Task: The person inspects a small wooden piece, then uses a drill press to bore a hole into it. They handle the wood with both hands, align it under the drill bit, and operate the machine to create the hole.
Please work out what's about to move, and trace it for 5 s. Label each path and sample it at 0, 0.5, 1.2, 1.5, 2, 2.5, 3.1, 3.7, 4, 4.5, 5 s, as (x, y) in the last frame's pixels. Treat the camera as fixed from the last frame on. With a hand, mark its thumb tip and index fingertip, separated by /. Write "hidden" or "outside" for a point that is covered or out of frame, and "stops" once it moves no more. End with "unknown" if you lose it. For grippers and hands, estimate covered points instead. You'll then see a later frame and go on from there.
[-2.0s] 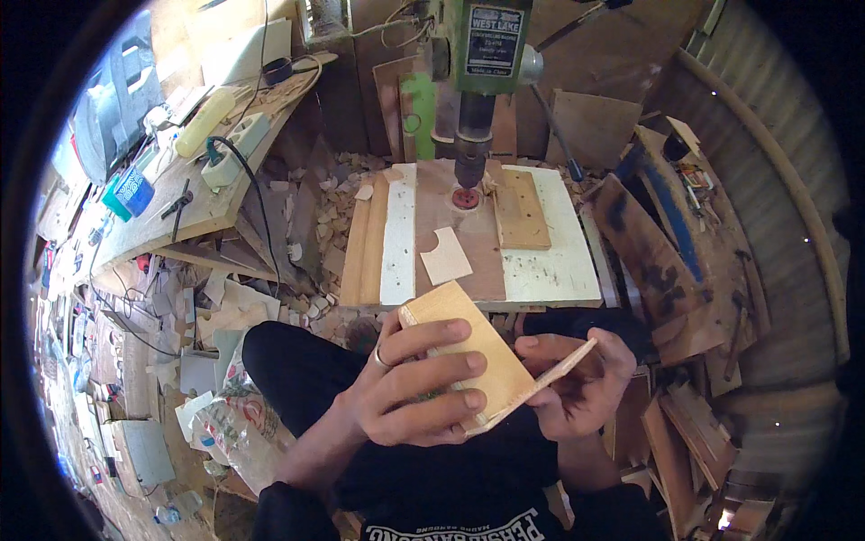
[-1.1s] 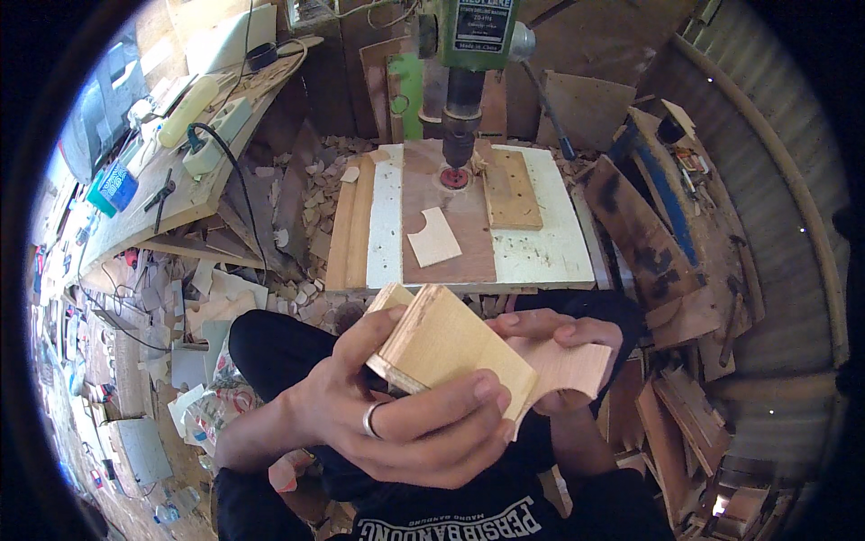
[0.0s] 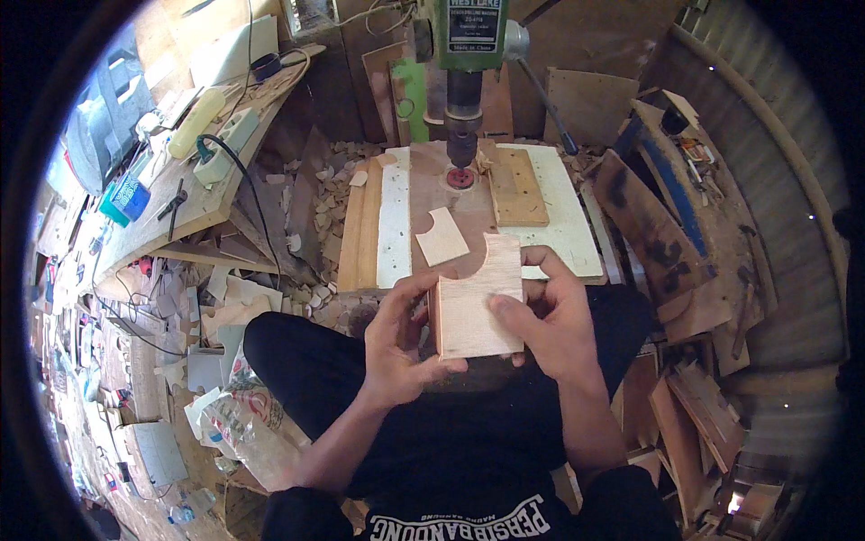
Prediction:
U-shaped plywood block assembly: (435, 318) (467, 332) (457, 368) (447, 360) (440, 363) (439, 367) (438, 350) (428, 316) (430, 310) (443, 340) (442, 333)
pinkish plywood piece with curved notch: (481, 306) (505, 371) (565, 410) (560, 359) (533, 341) (535, 346) (540, 343) (528, 323) (523, 326) (527, 356) (526, 354)
left hand: (468, 373)/(436, 275) (483, 434)/(450, 343) (472, 440)/(485, 460) (458, 422)/(501, 438) (459, 407)/(506, 413) (454, 425)/(494, 426) (461, 413)/(487, 409) (447, 388)/(473, 393) (451, 393)/(466, 386) (449, 411)/(468, 394) (453, 410)/(483, 412)
right hand: (492, 298)/(500, 264) (518, 379)/(544, 304) (524, 425)/(562, 366) (542, 380)/(555, 322) (527, 367)/(534, 302) (530, 384)/(534, 307) (520, 365)/(535, 310) (533, 361)/(550, 348) (510, 371)/(509, 366) (514, 414)/(530, 393) (507, 406)/(515, 389)

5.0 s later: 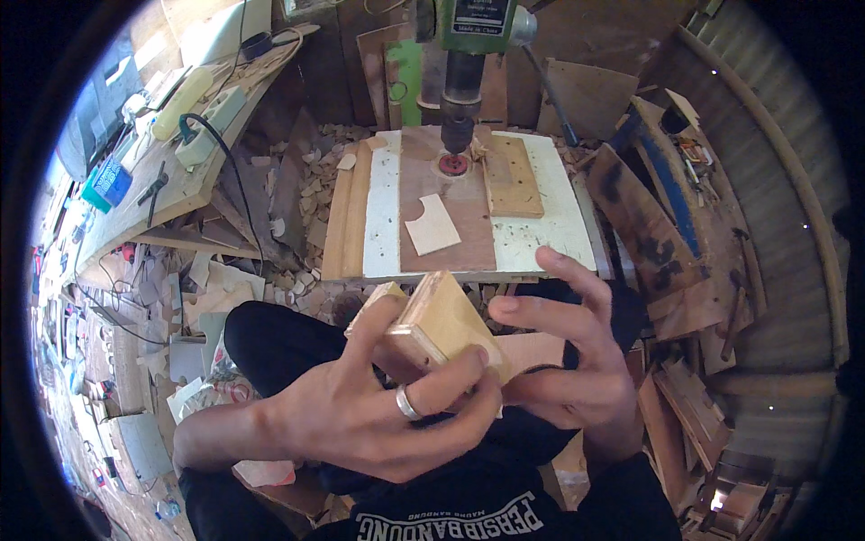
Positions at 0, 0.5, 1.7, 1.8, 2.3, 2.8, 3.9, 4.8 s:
U-shaped plywood block assembly: (435, 330) (431, 340) (434, 327) (433, 327) (428, 335) (448, 331) (446, 410) (414, 310)
pinkish plywood piece with curved notch: (524, 354) (516, 352) (482, 321) (482, 321) (481, 329) (492, 361) (541, 377) (464, 301)
left hand: (446, 412)/(479, 415) (455, 420)/(458, 401) (464, 382)/(434, 277) (464, 382)/(434, 277) (459, 394)/(443, 292) (465, 420)/(447, 337) (447, 450)/(489, 452) (449, 371)/(415, 265)
right hand: (503, 409)/(512, 391) (593, 400)/(537, 367) (501, 315)/(497, 312) (501, 316)/(496, 310) (501, 323)/(499, 319) (508, 361)/(513, 345) (540, 405)/(497, 355) (483, 298)/(473, 292)

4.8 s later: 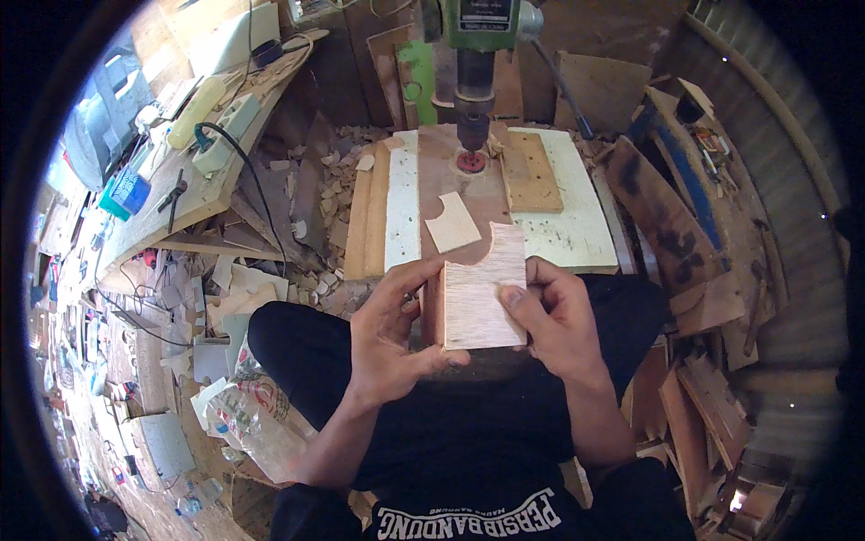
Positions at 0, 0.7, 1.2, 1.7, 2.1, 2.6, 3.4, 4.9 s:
U-shaped plywood block assembly: (434, 307) (447, 313) (445, 315) (444, 318) (443, 323) (434, 311) (436, 315) (460, 428)
pinkish plywood piece with curved notch: (484, 298) (499, 306) (495, 306) (493, 311) (493, 314) (484, 303) (482, 305) (577, 404)
left hand: (469, 367)/(434, 262) (477, 378)/(451, 263) (474, 381)/(451, 262) (472, 383)/(448, 270) (474, 388)/(451, 270) (468, 379)/(442, 262) (472, 371)/(441, 269) (476, 479)/(501, 492)
right hand: (502, 294)/(493, 289) (526, 290)/(524, 303) (521, 292)/(521, 302) (518, 296)/(519, 305) (519, 302)/(521, 308) (506, 294)/(504, 295) (507, 293)/(508, 296) (545, 427)/(531, 389)

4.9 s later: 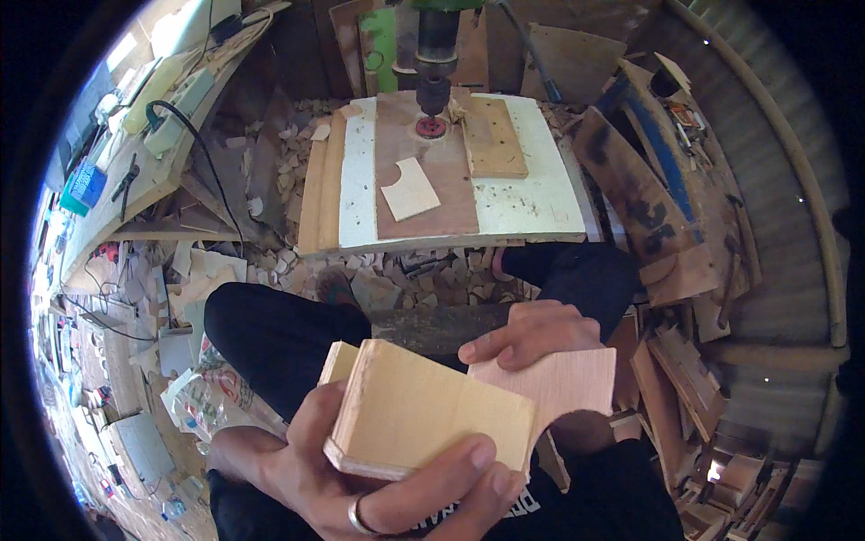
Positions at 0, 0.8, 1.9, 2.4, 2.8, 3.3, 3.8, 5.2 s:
U-shaped plywood block assembly: (422, 410) (369, 294) (414, 299) (411, 304) (418, 309) (434, 318) (430, 377) (372, 273)
pinkish plywood piece with curved notch: (554, 385) (510, 215) (488, 193) stops
pale plywood piece with curved notch: (411, 192) (411, 192) (470, 297) (459, 294) (468, 304) (498, 356) (565, 384) (561, 186)
left hand: (443, 465)/(471, 480) (395, 335)/(353, 266) (442, 358)/(397, 264) (449, 369)/(412, 266) (451, 374)/(414, 279) (463, 419)/(430, 363) (453, 431)/(485, 468) (387, 307)/(355, 242)
right hand: (515, 407)/(497, 364) (529, 204)/(540, 206) (476, 312)/(464, 284) (471, 311)/(456, 278) (472, 323)/(459, 288) (476, 392)/(478, 337) (490, 410)/(494, 385) (566, 192)/(583, 189)

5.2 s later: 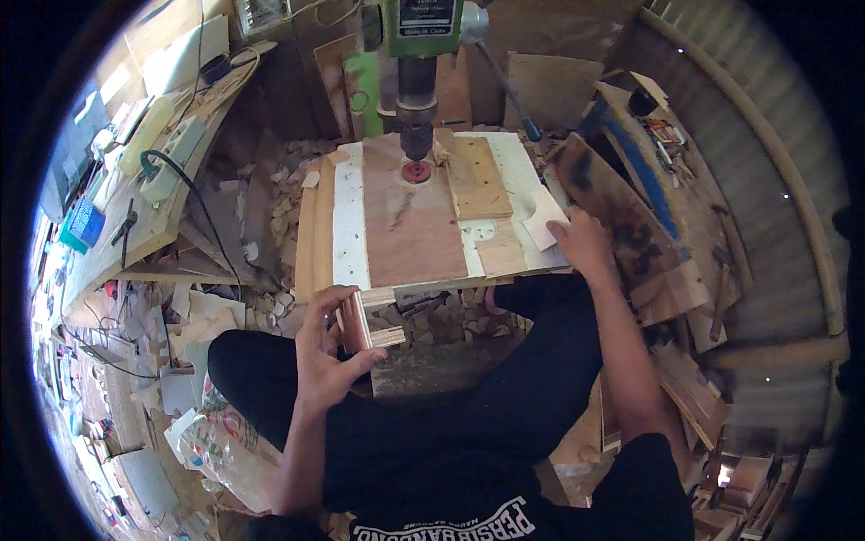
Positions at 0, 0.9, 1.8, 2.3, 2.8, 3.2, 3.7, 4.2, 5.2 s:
U-shaped plywood block assembly: (368, 322) (408, 327) (405, 345) (418, 345) (429, 371) (411, 384) (408, 363) (397, 347) (397, 347)
pinkish plywood piece with curved notch: (500, 252) (517, 275) (452, 330) (466, 352) (512, 388) (524, 379) (519, 348) (445, 322) (451, 327)
left hand: (384, 354)/(349, 292) (432, 369)/(395, 294) (445, 400)/(403, 305) (455, 414)/(417, 337) (461, 459)/(433, 461) (447, 445)/(462, 473) (444, 431)/(462, 446) (438, 402)/(396, 324) (439, 410)/(393, 320)
right hand: (551, 226)/(568, 220) (534, 260)/(514, 260) (468, 322)/(452, 313) (480, 345)/(466, 322) (484, 421)/(489, 378) (478, 389)/(484, 364) (477, 368)/(469, 329) (458, 314)/(443, 304) (466, 317)/(448, 302)

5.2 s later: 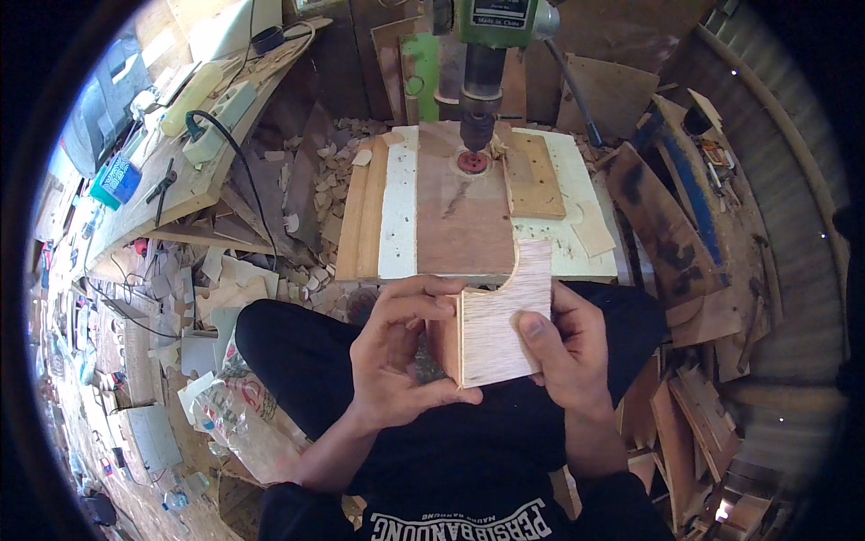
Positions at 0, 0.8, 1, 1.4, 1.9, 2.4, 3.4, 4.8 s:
U-shaped plywood block assembly: (447, 338) (448, 342) (449, 344) (457, 349) (439, 337) (446, 342) (466, 402) (455, 345)
pinkish plywood piece with curved notch: (506, 325) (505, 329) (506, 332) (509, 348) (491, 322) (497, 338) (573, 406) (503, 332)
left hand: (480, 407)/(447, 310) (479, 406)/(446, 315) (480, 412)/(447, 321) (482, 421)/(451, 342) (473, 399)/(434, 307) (478, 420)/(437, 332) (476, 450)/(504, 485) (480, 401)/(461, 333)
right hand: (522, 316)/(503, 298) (520, 323)/(502, 302) (520, 327)/(505, 306) (524, 347)/(512, 318) (507, 314)/(494, 301) (513, 343)/(501, 312) (528, 424)/(526, 391) (515, 330)/(499, 312)

